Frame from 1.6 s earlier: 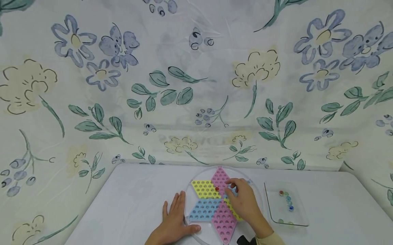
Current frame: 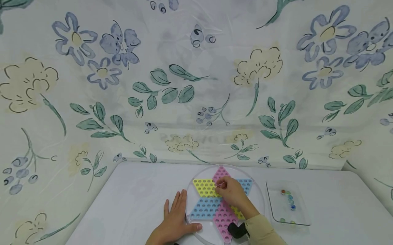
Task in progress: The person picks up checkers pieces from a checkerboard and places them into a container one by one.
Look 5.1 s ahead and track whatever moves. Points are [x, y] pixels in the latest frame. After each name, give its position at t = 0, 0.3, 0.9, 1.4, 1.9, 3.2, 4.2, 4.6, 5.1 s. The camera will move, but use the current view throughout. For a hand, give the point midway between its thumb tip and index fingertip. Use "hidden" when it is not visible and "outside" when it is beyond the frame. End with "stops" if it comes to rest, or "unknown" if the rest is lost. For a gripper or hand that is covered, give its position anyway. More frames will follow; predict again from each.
red marble checkers piece: hidden [218, 187] [218, 187] [218, 187] [219, 187] [228, 191] [243, 196] [249, 198] [258, 200]
right hand: [206, 185] [206, 187] [207, 187] [207, 187] [208, 187] [216, 191] [230, 195] [237, 197] [246, 199]

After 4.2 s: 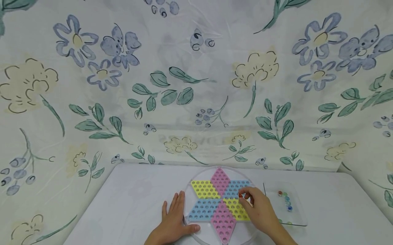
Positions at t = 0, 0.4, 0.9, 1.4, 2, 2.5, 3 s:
red marble checkers piece: [241, 195] [247, 197] [256, 200] [263, 202] [267, 204] [272, 204] [271, 205]
right hand: [228, 195] [235, 197] [244, 199] [250, 201] [255, 203] [258, 204] [258, 205]

